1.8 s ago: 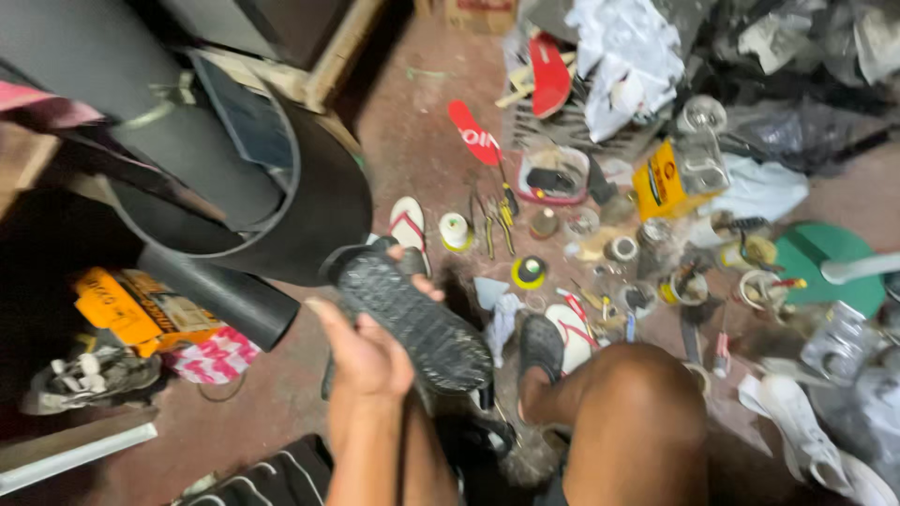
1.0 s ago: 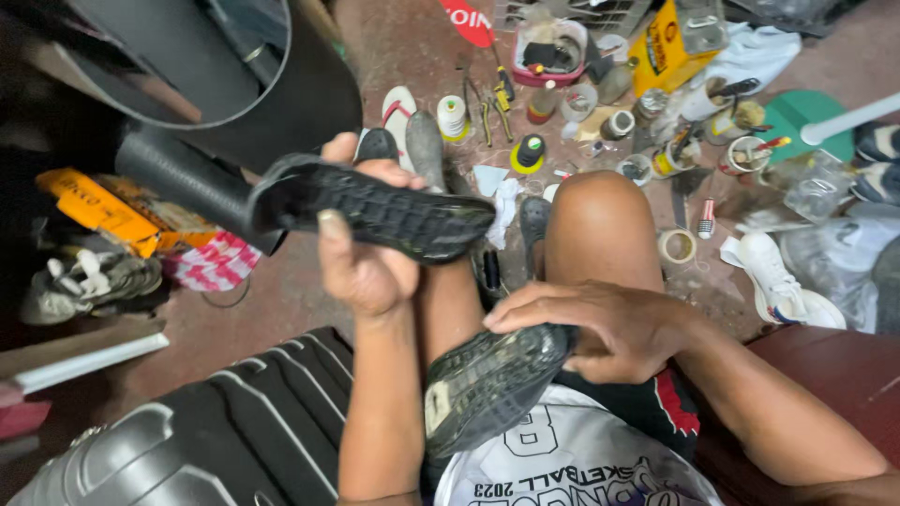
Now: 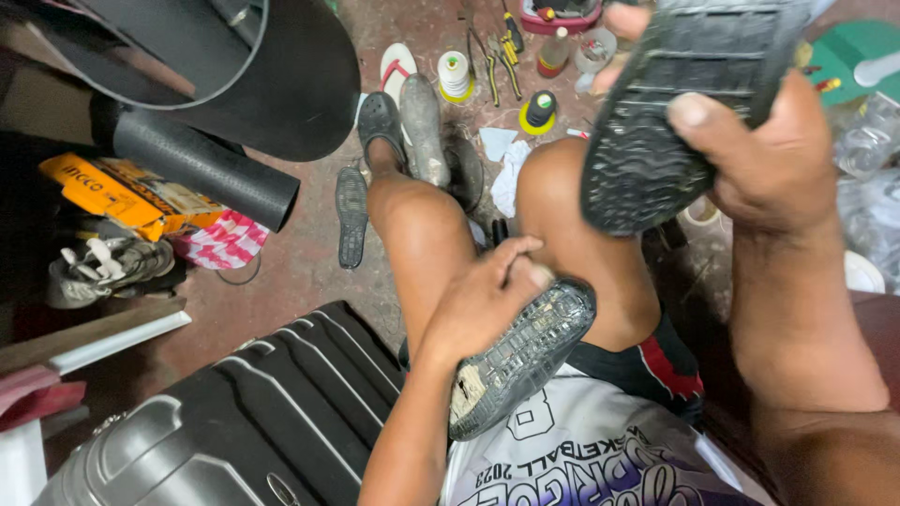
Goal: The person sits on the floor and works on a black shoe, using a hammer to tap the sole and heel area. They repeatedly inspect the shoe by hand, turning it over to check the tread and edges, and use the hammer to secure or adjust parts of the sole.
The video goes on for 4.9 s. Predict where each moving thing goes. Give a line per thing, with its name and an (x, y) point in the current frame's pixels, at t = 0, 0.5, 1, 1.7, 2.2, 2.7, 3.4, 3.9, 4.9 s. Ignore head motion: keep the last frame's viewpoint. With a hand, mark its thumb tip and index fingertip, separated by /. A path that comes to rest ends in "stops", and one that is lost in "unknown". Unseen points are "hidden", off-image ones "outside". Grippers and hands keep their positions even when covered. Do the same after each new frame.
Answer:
black rubber sole: (696, 84) (807, 137) (679, 282) (544, 235) (533, 209) (526, 189) (533, 190) (523, 189) (520, 196)
black leather shoe: (523, 358) (509, 225) (504, 209) (445, 50) (448, 38) (471, 58) (440, 80) (465, 75) (472, 73)
left hand: (544, 274)/(529, 238) (528, 297)/(495, 225) (479, 201)/(477, 211) (454, 66)/(450, 101) (471, 61)/(461, 98) (484, 80)/(472, 112) (461, 78)/(489, 112) (469, 88)/(475, 115) (472, 90)/(476, 121)
right hand: (676, 111)/(645, 33) (882, 167)/(731, 138) (656, 309)/(637, 272) (556, 252)/(544, 218) (543, 226)/(542, 200) (536, 216)/(534, 175) (542, 216)/(538, 170) (534, 213)/(531, 166) (535, 222)/(533, 169)

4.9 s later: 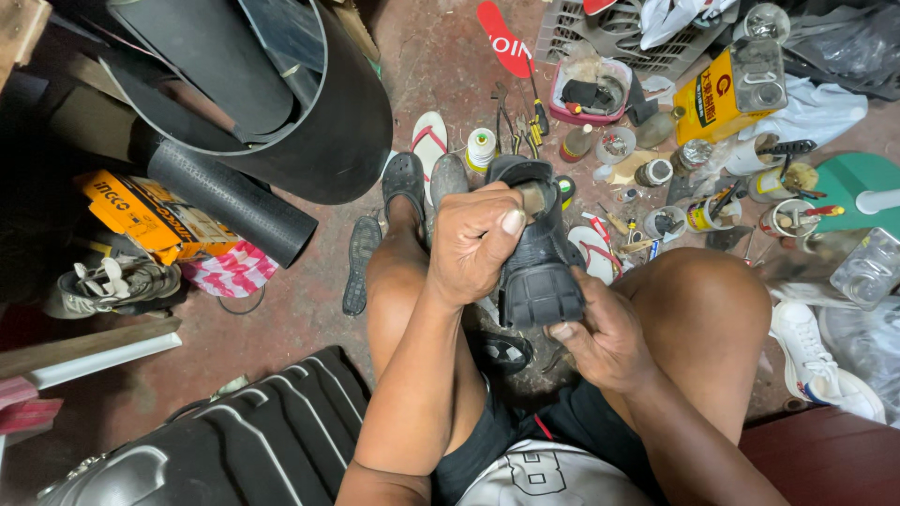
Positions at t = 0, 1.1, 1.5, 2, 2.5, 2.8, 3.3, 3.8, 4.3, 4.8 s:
black rubber sole: (541, 297) (537, 292) (541, 290) (534, 288) (541, 290) (550, 288) (546, 273) (550, 289) (546, 282) (527, 283)
black leather shoe: (534, 228) (527, 229) (522, 231) (516, 229) (516, 227) (509, 267) (508, 276) (510, 276) (505, 275) (554, 240)
left hand: (519, 217)/(515, 236) (509, 209)/(514, 230) (505, 208)/(514, 224) (527, 247)/(511, 243) (523, 237)/(515, 231) (532, 198)/(537, 208) (529, 180)/(541, 199) (529, 199)/(540, 189) (512, 206)/(532, 177) (460, 256)/(500, 208)
right hand: (555, 327)/(557, 271) (550, 314)/(544, 276) (552, 305)/(550, 292) (543, 303)/(540, 289) (543, 294)/(540, 283) (560, 273)/(546, 259) (566, 250)/(543, 234) (559, 239)/(540, 229) (550, 246)/(547, 245) (533, 295)/(557, 286)

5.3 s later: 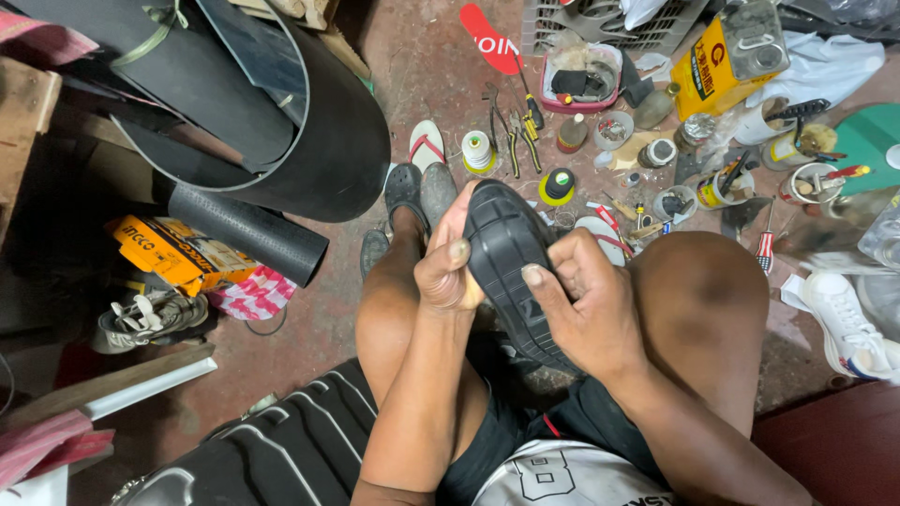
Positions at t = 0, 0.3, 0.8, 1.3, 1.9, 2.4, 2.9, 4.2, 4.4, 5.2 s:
black rubber sole: (517, 278) (531, 278) (530, 267) (523, 267) (485, 284) (482, 294) (479, 321) (469, 327) (468, 327) (474, 290)
black leather shoe: (534, 239) (497, 278) (494, 281) (489, 282) (516, 241) (507, 247) (507, 275) (488, 267) (491, 270) (490, 249)
left hand: (463, 246)/(501, 191) (483, 240)/(512, 185) (491, 219)/(506, 179) (479, 212)/(500, 179) (411, 263)/(461, 208) (407, 268)/(453, 212) (401, 274)/(441, 234) (386, 287)/(424, 246) (388, 301)/(429, 260) (389, 255)/(451, 226)
right hand: (524, 274)/(552, 273) (526, 268)/(559, 261) (524, 251)/(549, 236) (511, 251)/(546, 241) (504, 300)/(537, 253) (499, 299)/(515, 260) (470, 351)/(497, 311) (487, 338)/(489, 292) (490, 337)/(509, 300) (504, 288)/(526, 289)

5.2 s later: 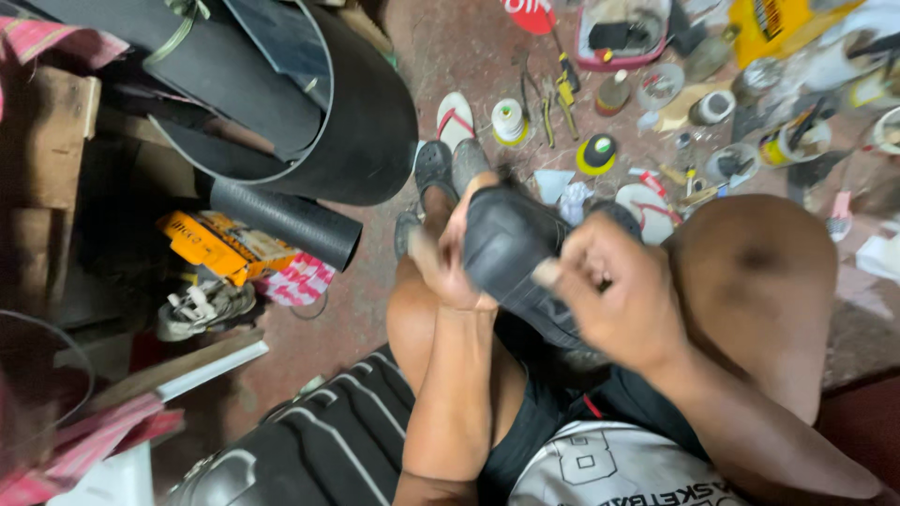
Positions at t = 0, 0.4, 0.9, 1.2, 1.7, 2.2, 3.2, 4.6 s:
black rubber sole: (517, 274) (587, 264) (572, 264) (530, 276) (513, 299) (473, 341) (610, 354) (583, 312)
black leather shoe: (534, 229) (538, 259) (530, 265) (544, 223) (536, 248) (455, 284) (550, 316) (629, 368)
left hand: (426, 239)/(492, 204) (519, 200)/(551, 159) (523, 221)/(541, 158) (474, 247)/(502, 167) (425, 234)/(473, 185) (353, 291)/(370, 259) (551, 382)/(562, 332) (546, 318)/(556, 298)
right hand: (549, 271)/(574, 271) (588, 246)/(610, 226) (555, 259)/(602, 231) (547, 286)/(587, 247) (530, 338)/(548, 285) (578, 378)/(570, 357) (628, 337)/(616, 299) (621, 325)/(618, 294)

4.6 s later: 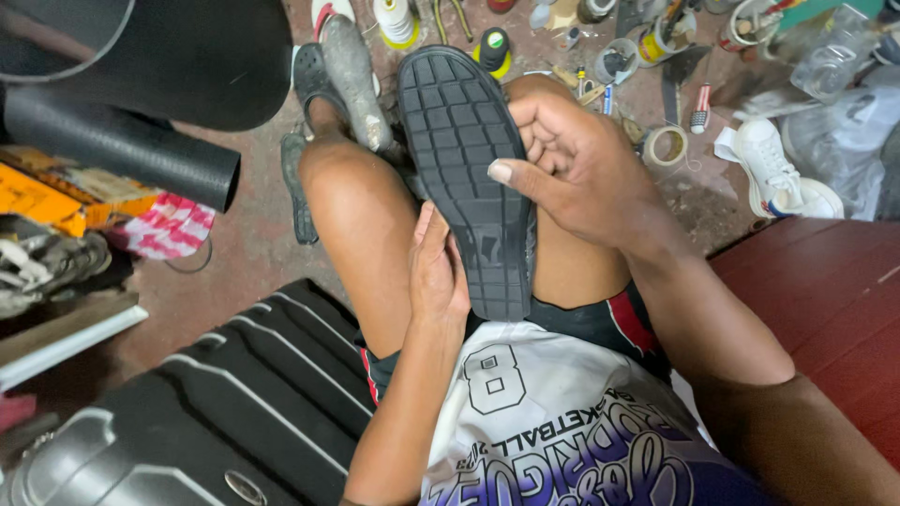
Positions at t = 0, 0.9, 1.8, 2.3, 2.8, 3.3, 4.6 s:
black rubber sole: (468, 183) (457, 200) (399, 157) (380, 181) (367, 206) (386, 212) (524, 243)
black leather shoe: (517, 232) (468, 218) (416, 161) (370, 112) (395, 166) (365, 138) (491, 215)
left hand: (440, 206)/(449, 185) (423, 234)/(418, 178) (360, 195)/(367, 148) (372, 205)/(389, 163) (368, 208)/(397, 184) (360, 209)/(351, 159) (491, 273)/(456, 209)
right hand: (495, 174)/(488, 141) (517, 258)/(514, 181) (482, 238)/(485, 206) (481, 233)/(504, 199) (449, 263)/(458, 197) (437, 225)/(453, 200) (543, 223)/(556, 192)

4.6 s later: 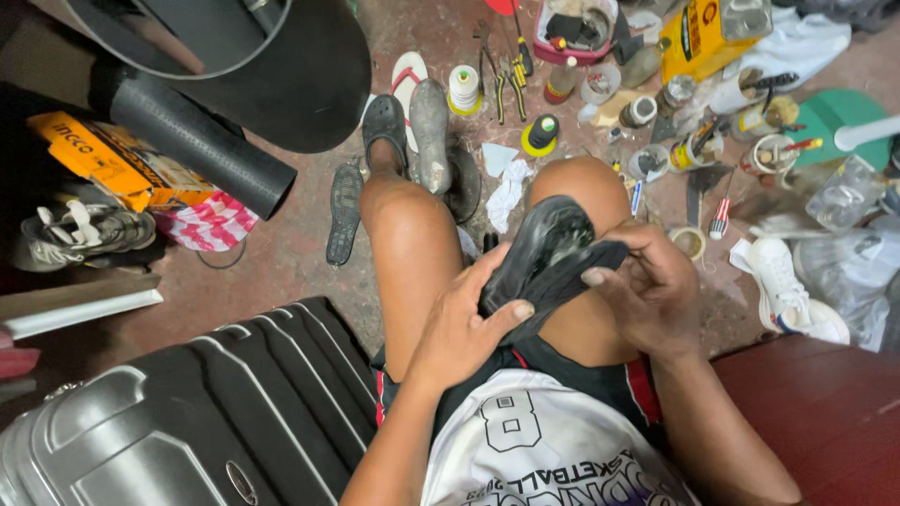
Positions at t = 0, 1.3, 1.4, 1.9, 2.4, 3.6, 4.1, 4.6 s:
black rubber sole: (562, 285) (531, 317) (528, 316) (528, 317) (526, 324) (508, 342) (514, 323) (528, 217)
black leather shoe: (537, 256) (517, 287) (516, 286) (516, 287) (517, 295) (509, 312) (514, 296) (511, 177)
left hand: (527, 307)/(504, 245) (510, 327)/(493, 320) (510, 326)/(493, 319) (514, 327)/(493, 325) (512, 339)/(501, 274) (493, 355)/(497, 310) (504, 332)/(506, 280) (489, 193)/(500, 151)
right hand: (583, 271)/(600, 247) (553, 321)/(573, 301) (552, 320)/(572, 300) (552, 315)/(570, 297) (550, 323)/(564, 296) (524, 351)/(551, 304) (533, 324)/(545, 298) (538, 169)/(547, 159)

